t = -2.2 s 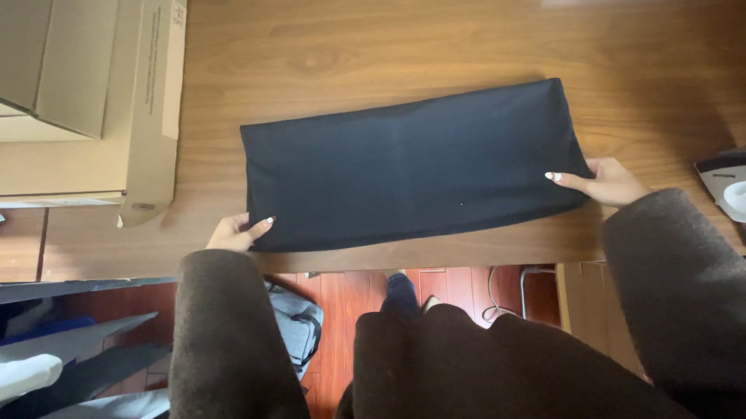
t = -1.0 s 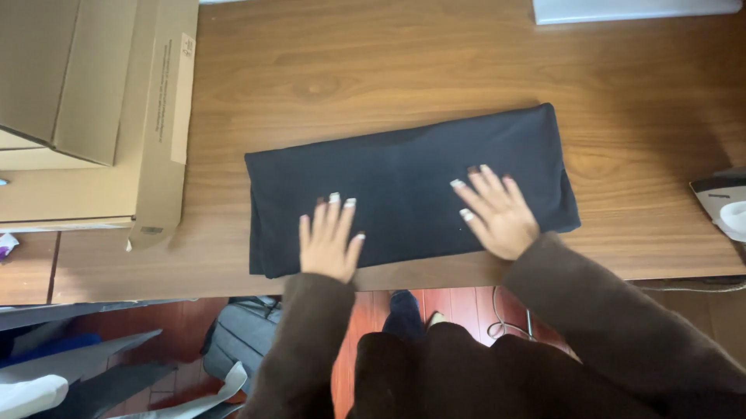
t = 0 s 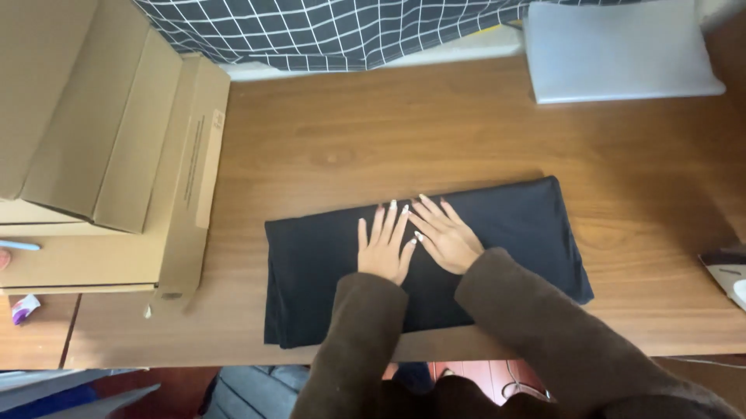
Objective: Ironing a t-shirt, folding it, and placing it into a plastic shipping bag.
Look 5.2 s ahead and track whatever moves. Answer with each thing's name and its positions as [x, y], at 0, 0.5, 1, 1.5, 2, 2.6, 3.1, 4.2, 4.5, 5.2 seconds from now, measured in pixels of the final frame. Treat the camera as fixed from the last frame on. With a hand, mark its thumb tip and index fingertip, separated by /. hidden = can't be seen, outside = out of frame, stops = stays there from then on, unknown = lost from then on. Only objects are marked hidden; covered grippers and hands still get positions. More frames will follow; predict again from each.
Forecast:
black folded t-shirt: [422, 263] [418, 265] [454, 228] [464, 196] [486, 195] [483, 193] [612, 142] [469, 194] [457, 194] [466, 197]
left hand: [414, 241]/[405, 211] [320, 246]/[294, 223] [358, 203]/[334, 177] [376, 176]/[356, 148] [379, 200]/[361, 164] [499, 170]/[487, 141] [544, 142]/[522, 126] [380, 171]/[392, 180] [409, 173]/[397, 187] [393, 184]/[389, 189]
right hand: [416, 236]/[405, 212] [503, 212]/[514, 181] [546, 185]/[562, 155] [576, 155]/[588, 126] [647, 172]/[661, 161] [614, 188]/[611, 181] [700, 98]/[696, 62] [405, 210]/[408, 179] [483, 130]/[480, 126] [505, 127]/[507, 135]

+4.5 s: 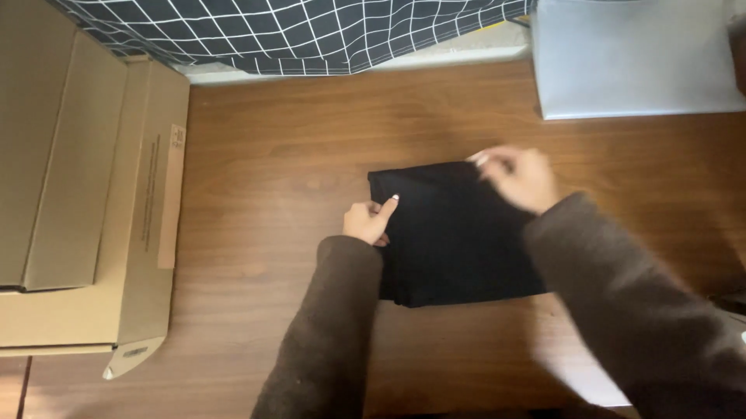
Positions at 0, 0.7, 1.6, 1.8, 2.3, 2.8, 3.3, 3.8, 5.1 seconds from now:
black folded t-shirt: [452, 235] [460, 231] [459, 232] [454, 230] [456, 235] [356, 194] stops
left hand: [399, 202]/[385, 212] [380, 206]/[376, 210] [391, 254]/[375, 266] [382, 251]/[373, 257] [388, 291]/[372, 298] [475, 224]/[479, 193] [399, 249]/[385, 215] [476, 201]/[472, 169] [338, 170]/[308, 144]
right hand: [483, 160]/[479, 154] [506, 151]/[508, 159] [497, 147]/[508, 152] [498, 144]/[507, 147] [505, 155]/[509, 148] [478, 223]/[476, 192] [492, 229]/[510, 191] [479, 199]/[473, 171] [533, 80]/[558, 63]

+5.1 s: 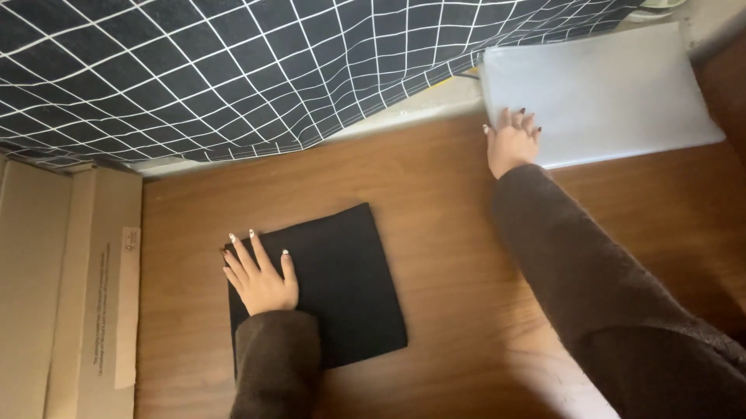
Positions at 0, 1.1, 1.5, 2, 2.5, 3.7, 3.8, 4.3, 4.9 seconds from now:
clear plastic zip bag: [597, 98] [590, 131] [618, 174] [626, 183] [658, 237] [573, 230] [554, 229] [537, 284] [466, 305]
stack of folded translucent plastic bags: [597, 98] [597, 98] [597, 98] [597, 98] [597, 98] [580, 96] [581, 93] [582, 97] [579, 103]
left hand: [287, 255]/[251, 234] [274, 242]/[254, 214] [276, 240]/[244, 206] [421, 232]/[422, 210] [499, 236]/[489, 229] [495, 224]/[490, 225] [479, 228]/[474, 228] [437, 253]/[435, 197] [365, 301]/[359, 236]
right hand: [483, 130]/[507, 110] [569, 198]/[570, 197] [541, 228]/[549, 232] [581, 261]/[607, 234] [548, 312]/[555, 279] [585, 147]/[583, 151] [582, 145]/[580, 150] [604, 145]/[603, 147] [553, 236]/[557, 239]

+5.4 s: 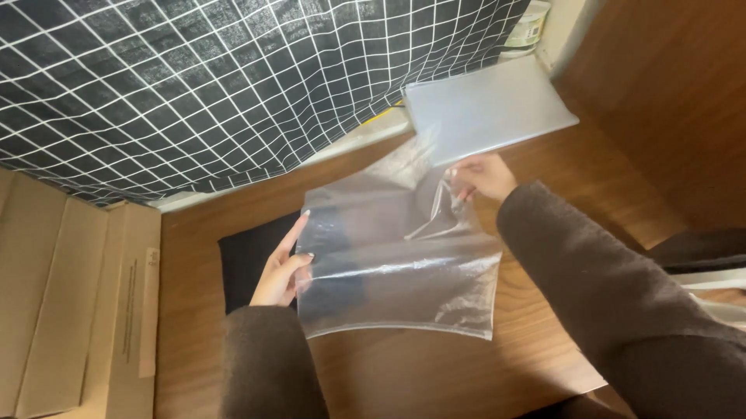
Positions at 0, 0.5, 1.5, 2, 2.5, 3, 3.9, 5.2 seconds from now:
black folded t-shirt: [284, 270] [284, 270] [284, 270] [284, 270] [284, 270] [284, 270] [284, 270] [307, 306]
clear plastic zip bag: [399, 250] [477, 170] [496, 176] [488, 182] [486, 185] [488, 184] [472, 187] [423, 191]
left hand: [312, 256]/[303, 217] [399, 198]/[395, 195] [414, 268]/[408, 269] [387, 232]/[390, 241] [425, 236]/[428, 236] [455, 236]/[447, 246] [445, 234]/[443, 245] [329, 315]/[303, 295]
right hand: [454, 174]/[452, 169] [538, 126]/[543, 125] [575, 144]/[568, 140] [577, 270]/[579, 274] [549, 257]/[546, 265] [529, 249]/[525, 259] [511, 266]/[506, 233] [409, 259]/[403, 237]

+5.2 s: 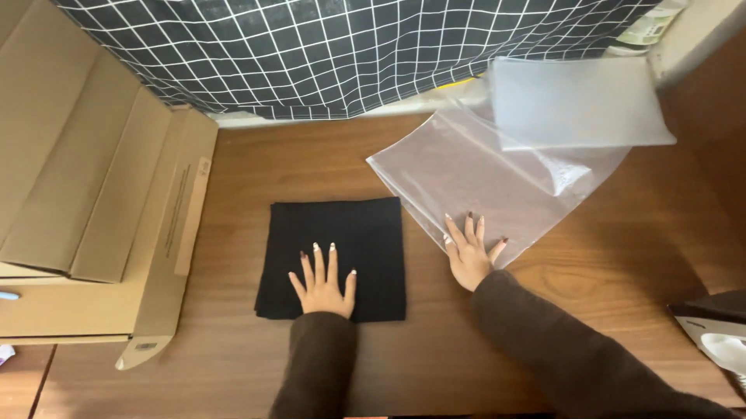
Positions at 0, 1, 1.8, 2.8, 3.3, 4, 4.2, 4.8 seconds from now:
black folded t-shirt: [335, 260] [395, 276] [407, 280] [428, 257] [418, 259] [422, 259] [425, 257] [415, 258]
left hand: [354, 274]/[333, 248] [406, 297]/[400, 266] [363, 237]/[345, 230] [399, 200]/[394, 198] [355, 236]/[340, 242] [343, 235]/[360, 247] [344, 253]/[380, 255] [398, 254]/[379, 256]
right hand: [448, 242]/[447, 219] [452, 266]/[446, 238] [414, 223]/[400, 194] [404, 224]/[402, 201] [383, 274]/[389, 232] [377, 255]/[377, 225] [378, 245]/[380, 219] [443, 247]/[441, 214]

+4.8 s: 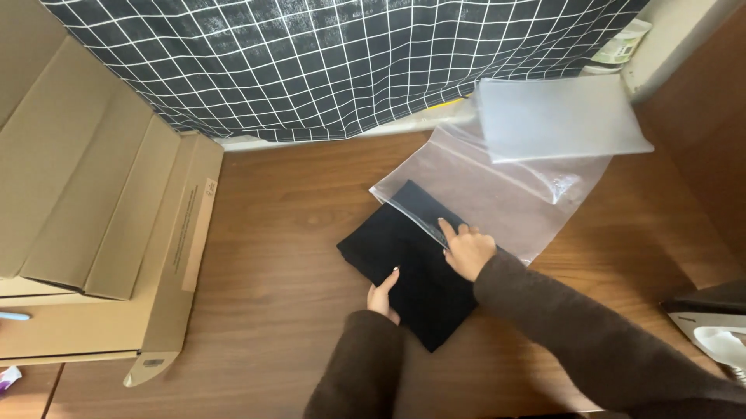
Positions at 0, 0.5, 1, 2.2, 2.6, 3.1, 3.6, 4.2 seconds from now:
black folded t-shirt: [420, 263] [363, 285] [331, 309] [351, 291] [371, 244] [386, 206] [400, 182] [402, 190]
clear plastic zip bag: [492, 193] [461, 209] [416, 224] [366, 261] [370, 247] [372, 240] [378, 228] [380, 241]
left hand: [403, 260]/[384, 265] [342, 288]/[331, 289] [309, 315]/[300, 316] [327, 318]/[332, 318] [360, 262]/[368, 263] [370, 220]/[380, 221] [385, 199]/[388, 204] [305, 273]/[322, 260]
right hand: [446, 254]/[442, 222] [396, 275]/[386, 248] [358, 303]/[343, 278] [339, 356]/[298, 333] [345, 346]/[316, 302] [379, 247]/[376, 218] [384, 231]/[381, 203] [478, 229]/[478, 208]

